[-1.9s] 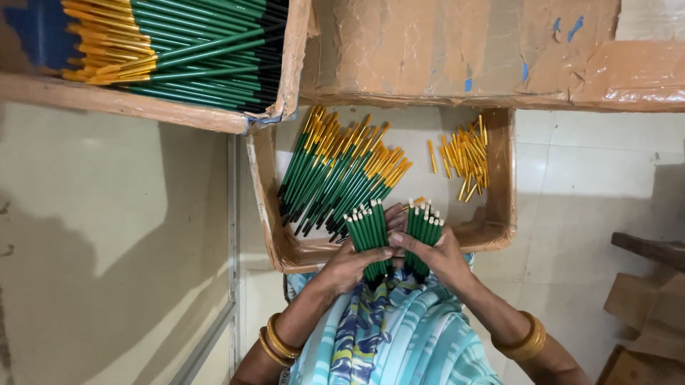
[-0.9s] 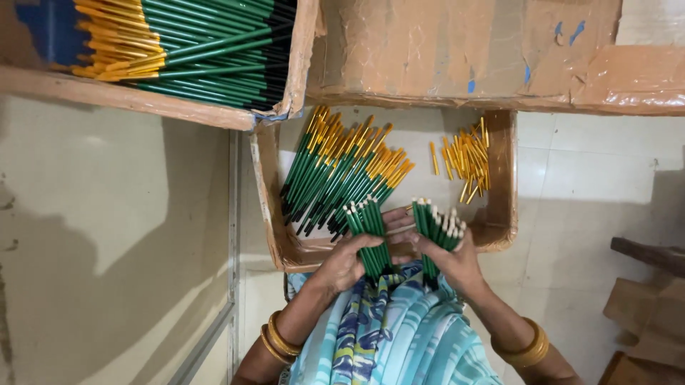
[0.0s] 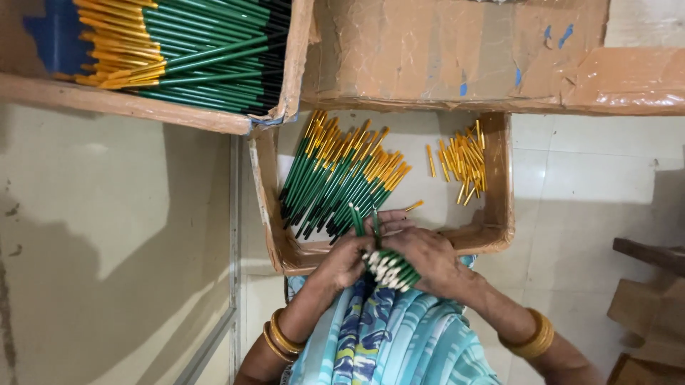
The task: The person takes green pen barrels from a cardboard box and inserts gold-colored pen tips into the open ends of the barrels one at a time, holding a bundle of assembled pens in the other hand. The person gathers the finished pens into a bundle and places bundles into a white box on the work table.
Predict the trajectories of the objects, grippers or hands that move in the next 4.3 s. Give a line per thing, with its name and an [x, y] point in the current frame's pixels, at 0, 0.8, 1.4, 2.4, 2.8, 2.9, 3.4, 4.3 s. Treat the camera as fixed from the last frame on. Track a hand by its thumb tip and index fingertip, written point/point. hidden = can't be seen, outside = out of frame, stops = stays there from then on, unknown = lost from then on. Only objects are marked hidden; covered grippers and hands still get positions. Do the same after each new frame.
bundle of green barrels: [390, 267] [438, 211] [510, 179] outside outside [563, 54] outside outside
left hand: [380, 245]/[402, 215] [398, 212]/[412, 191] [572, 253]/[552, 125] outside outside outside outside [508, 23]/outside
right hand: [396, 274]/[386, 244] [414, 228]/[422, 203] [444, 180]/[472, 135] [488, 28]/outside [504, 83]/outside [518, 156]/[566, 105] outside outside

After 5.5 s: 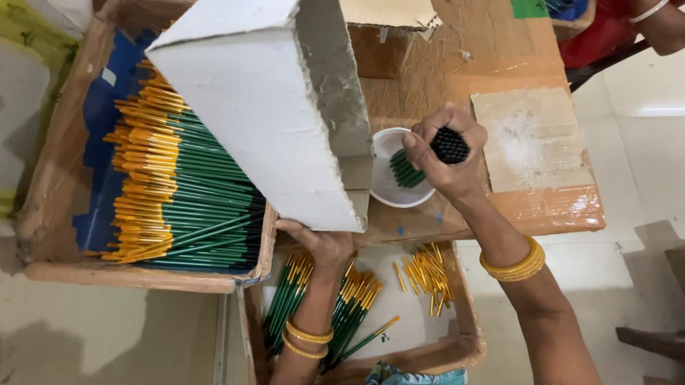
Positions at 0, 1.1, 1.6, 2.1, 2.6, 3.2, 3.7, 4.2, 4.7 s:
bundle of green barrels: [426, 158] [500, 130] [578, 142] [639, 141] [651, 143] [431, 337] [329, 348] [342, 347] [341, 341]
white cardboard box: [273, 107] [311, 112] [413, 155] [408, 118] [379, 176] stops
left hand: [342, 219]/[285, 225] [339, 221]/[286, 212] [415, 265]/[341, 194] [424, 185]/[387, 135] [518, 257]/[526, 221] [421, 325]/[469, 346] [347, 348]/[342, 338] [359, 362]/[357, 353] [363, 353]/[363, 343]
right hand: [409, 133]/[431, 141] [517, 80]/[535, 91] [580, 98]/[593, 118] [682, 100]/outside [681, 94]/[684, 117] outside outside [406, 295]/[403, 289] [408, 297]/[402, 297]

